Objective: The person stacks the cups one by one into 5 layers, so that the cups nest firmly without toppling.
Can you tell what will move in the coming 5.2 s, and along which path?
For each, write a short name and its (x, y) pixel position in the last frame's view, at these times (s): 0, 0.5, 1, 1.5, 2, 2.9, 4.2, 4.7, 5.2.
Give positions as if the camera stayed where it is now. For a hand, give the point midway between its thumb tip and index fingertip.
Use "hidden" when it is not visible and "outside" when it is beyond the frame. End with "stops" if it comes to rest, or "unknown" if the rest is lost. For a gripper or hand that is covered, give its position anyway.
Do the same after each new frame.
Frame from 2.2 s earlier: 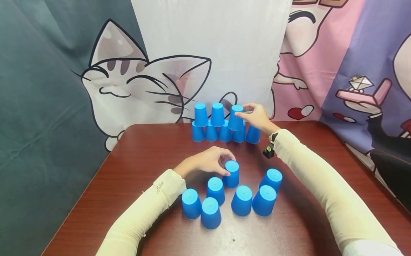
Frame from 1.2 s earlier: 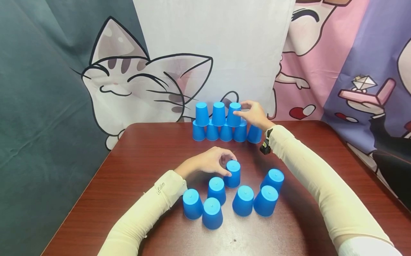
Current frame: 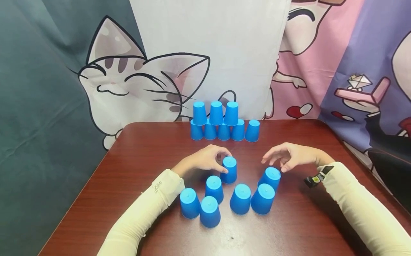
blue plastic cup: (229, 170) (228, 161) (223, 148) (219, 144) (217, 143) (212, 129) (208, 94) stops
blue plastic cup: (270, 178) (270, 179) (263, 161) (258, 131) (253, 118) (249, 115) (255, 116) stops
left hand: (230, 166) (229, 155) (223, 141) (219, 135) (219, 134) (212, 119) (204, 85) stops
right hand: (272, 165) (271, 175) (266, 153) (263, 123) (257, 109) (253, 108) (268, 177) (267, 185) (266, 189)

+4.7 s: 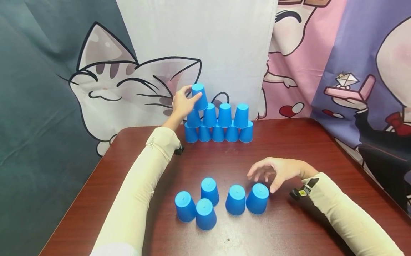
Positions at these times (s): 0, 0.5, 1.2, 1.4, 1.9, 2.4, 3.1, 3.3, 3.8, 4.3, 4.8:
blue plastic cup: (258, 198) (258, 198) (258, 198) (257, 198) (255, 190) (251, 176) (243, 149) (241, 142) (232, 121) (223, 103) (218, 96)
left hand: (195, 88) (195, 91) (193, 97) (191, 100) (191, 111) (199, 123) (211, 155) (211, 162) (209, 179) (211, 188) (210, 187)
right hand: (260, 184) (259, 188) (259, 195) (259, 195) (257, 186) (253, 171) (247, 143) (245, 137) (238, 114) (226, 96) (220, 90)

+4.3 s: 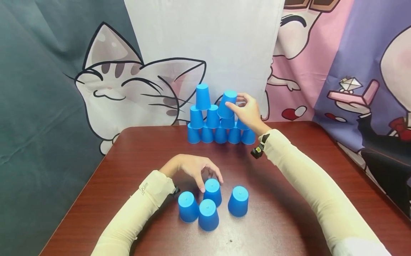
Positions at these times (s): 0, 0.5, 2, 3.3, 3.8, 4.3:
blue plastic cup: (227, 105) (222, 98) stops
blue plastic cup: (213, 191) (213, 190) (216, 185) (218, 165) (216, 156) (215, 153)
blue plastic cup: (239, 201) (239, 201) (239, 201) (239, 201) (239, 201) (238, 171)
left hand: (214, 188) (214, 188) (217, 182) (219, 160) (216, 151) (215, 148)
right hand: (231, 98) (224, 91) (228, 116) (241, 190) (239, 198) (240, 167)

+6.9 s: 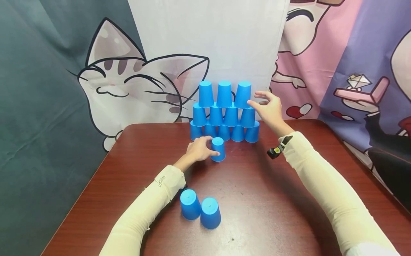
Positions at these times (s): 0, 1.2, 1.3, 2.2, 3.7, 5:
blue plastic cup: (218, 149) (217, 132) (217, 129) (219, 89) (215, 71) (213, 71)
blue plastic cup: (211, 213) (211, 213) (211, 213) (210, 216) (230, 170) (244, 84)
left hand: (216, 146) (215, 128) (215, 125) (215, 83) (211, 65) (203, 78)
right hand: (252, 96) (223, 186) (221, 192) (212, 215) (232, 167) (248, 82)

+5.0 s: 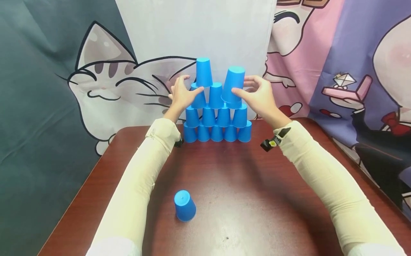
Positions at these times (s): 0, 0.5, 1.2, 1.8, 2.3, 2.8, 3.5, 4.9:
blue plastic cup: (233, 85) (226, 70) (223, 68) (223, 71) stops
left hand: (195, 80) (190, 86) (189, 92) (188, 97) (188, 107) (194, 117) (204, 130) (206, 133)
right hand: (237, 83) (231, 69) (230, 67) (231, 71) (237, 78) (227, 103) (206, 147) (181, 211)

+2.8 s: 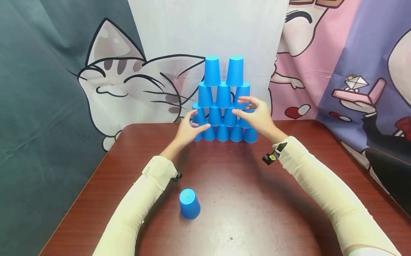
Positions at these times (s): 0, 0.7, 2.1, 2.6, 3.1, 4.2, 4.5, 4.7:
blue plastic cup: (189, 203) (189, 203) (186, 210) (194, 194) (211, 149) (225, 62) (226, 46) (225, 39)
left hand: (202, 116) (211, 130) stops
right hand: (236, 103) (214, 146) (187, 210) (194, 192) (211, 146) (229, 56) (230, 40) (229, 34)

